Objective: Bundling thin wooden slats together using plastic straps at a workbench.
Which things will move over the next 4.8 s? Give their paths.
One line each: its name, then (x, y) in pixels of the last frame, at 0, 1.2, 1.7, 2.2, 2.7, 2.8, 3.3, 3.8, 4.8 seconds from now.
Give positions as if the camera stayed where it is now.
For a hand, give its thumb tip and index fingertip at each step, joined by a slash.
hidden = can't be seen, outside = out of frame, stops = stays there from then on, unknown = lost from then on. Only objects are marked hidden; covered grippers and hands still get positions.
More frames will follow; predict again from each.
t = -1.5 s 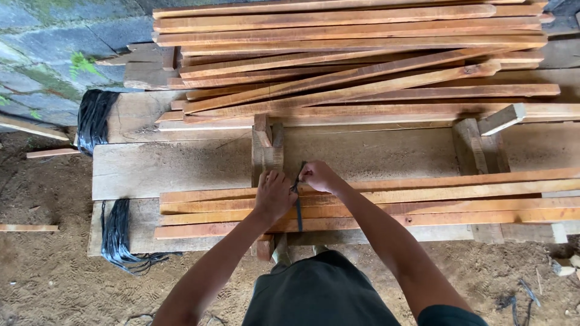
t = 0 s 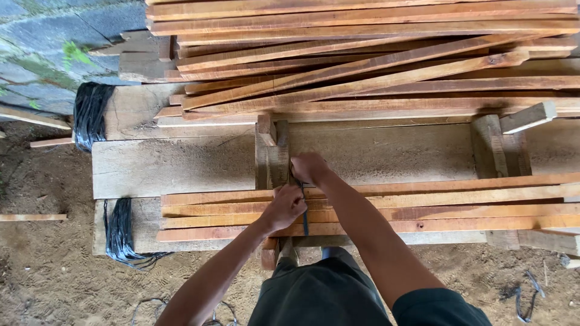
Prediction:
bundle of thin wooden slats: (397, 208) (378, 216) (381, 217) (377, 218) (388, 220) (386, 218) (381, 242) (368, 238) (385, 208)
left hand: (303, 198)/(296, 207) (238, 191)/(225, 203) (233, 192)/(233, 186) (239, 213)/(227, 187) (241, 234)/(222, 210) (238, 241)/(223, 214) (193, 252)/(199, 229) (166, 267)/(171, 251) (109, 214)/(116, 212)
right hand: (295, 165)/(298, 165) (297, 184)/(316, 200) (306, 190)/(313, 189) (290, 213)/(309, 191) (293, 217)/(315, 193) (289, 215)/(316, 193) (254, 233)/(275, 221) (269, 223)/(281, 219) (271, 219)/(282, 216)

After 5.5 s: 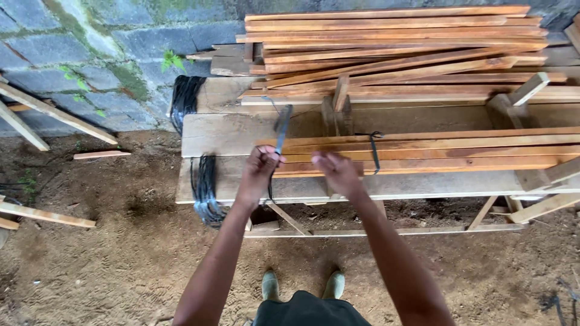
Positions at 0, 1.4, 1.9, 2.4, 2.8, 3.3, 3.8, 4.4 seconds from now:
black plastic strap: (275, 163) (394, 136) (438, 126) (563, 116) (526, 126) (501, 118) (511, 99) (516, 99)
left hand: (275, 155)/(274, 151) (343, 121)/(350, 125) (356, 111)/(362, 111) (371, 108)/(375, 105) (459, 118)/(458, 126) (475, 108)/(457, 106) (488, 113)/(474, 104) (494, 107)/(478, 103)
right hand: (314, 162)/(315, 159) (406, 150)/(400, 151) (451, 136)/(442, 137) (539, 120)/(529, 116) (521, 132)/(512, 126) (493, 130)/(486, 125) (499, 100)/(499, 100) (510, 90)/(501, 92)

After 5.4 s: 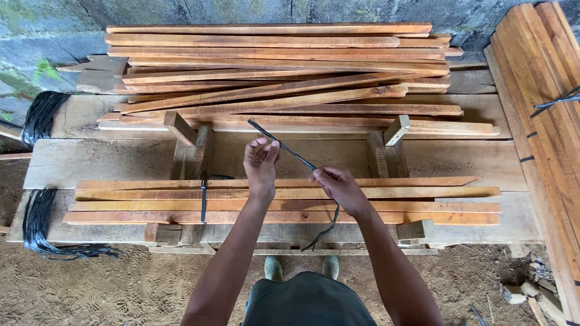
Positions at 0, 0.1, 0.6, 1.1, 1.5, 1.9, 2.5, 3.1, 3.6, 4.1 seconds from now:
black plastic strap: (317, 170) (321, 169) (326, 169) (324, 169) (322, 158) (344, 165) (327, 161) (346, 172) (369, 148) (357, 161)
left hand: (276, 142)/(265, 140) (271, 141)/(262, 141) (254, 132)/(244, 141) (319, 175)/(318, 171) (265, 152)/(262, 149) (264, 159)/(262, 142) (273, 157)/(271, 154) (342, 172)/(338, 174) (338, 182)/(327, 165) (361, 230)/(351, 191)
right hand: (317, 172)/(311, 181) (321, 169)/(317, 179) (329, 171)/(325, 181) (324, 168)/(322, 183) (365, 162)/(363, 167) (351, 165)/(347, 167) (371, 164)/(370, 168) (346, 177)/(347, 155) (387, 148)/(386, 148) (356, 162)/(355, 165)

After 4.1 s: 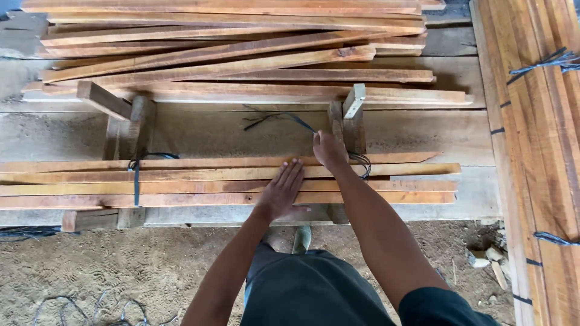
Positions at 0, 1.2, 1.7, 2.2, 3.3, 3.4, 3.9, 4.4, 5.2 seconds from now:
black plastic strap: (317, 134) (317, 140) (312, 147) (308, 145) (316, 214) (317, 216) (321, 174) (309, 160) (307, 159)
left hand: (312, 209)/(304, 168) (311, 203)/(300, 166) (299, 202)/(297, 199) (311, 200)/(314, 192) (308, 238)/(322, 228) (307, 237)/(322, 224) (305, 203)/(311, 195) (313, 145)/(304, 152) (311, 141)/(308, 141)
right hand: (315, 136)/(317, 138) (318, 140)/(315, 137) (312, 149)/(313, 156) (306, 147)/(308, 153) (339, 200)/(333, 198) (341, 199)/(334, 198) (338, 148)/(333, 146) (325, 128)/(328, 124) (319, 134)/(322, 132)

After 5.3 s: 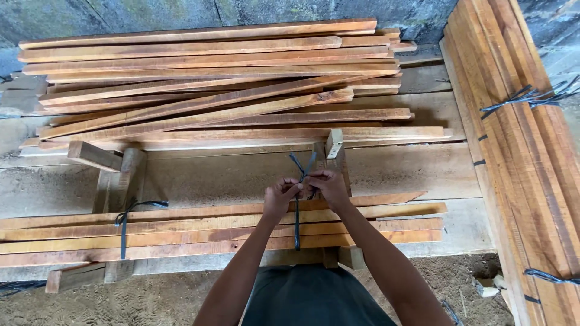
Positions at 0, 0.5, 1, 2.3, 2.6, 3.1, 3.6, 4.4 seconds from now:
left hand: (301, 185)/(299, 184) (300, 184)/(301, 183) (307, 190)/(304, 184) (295, 182)/(302, 183) (302, 180)/(308, 182) (304, 179)/(307, 194) (303, 189)/(305, 185) (286, 195)/(282, 207)
right hand: (307, 177)/(309, 176) (304, 187)/(303, 186) (313, 175)/(315, 175) (306, 190)/(302, 184) (309, 183)/(316, 184) (303, 180)/(305, 182) (305, 183)/(307, 184) (297, 170)/(301, 178)

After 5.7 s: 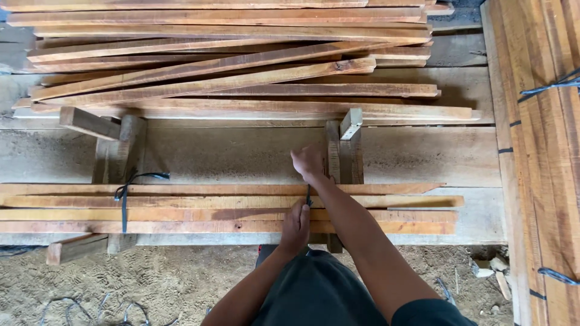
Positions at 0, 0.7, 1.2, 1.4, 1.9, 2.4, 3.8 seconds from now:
left hand: (305, 202)/(313, 206) (305, 189)/(312, 206) (309, 208)/(309, 211) (306, 206)/(311, 211) (303, 187)/(307, 204) (301, 202)/(303, 212) (296, 195)/(298, 209)
right hand: (294, 153)/(298, 163) (302, 144)/(304, 158) (297, 145)/(300, 159) (291, 154)/(294, 164) (301, 150)/(302, 161) (297, 146)/(300, 159) (292, 146)/(298, 159)

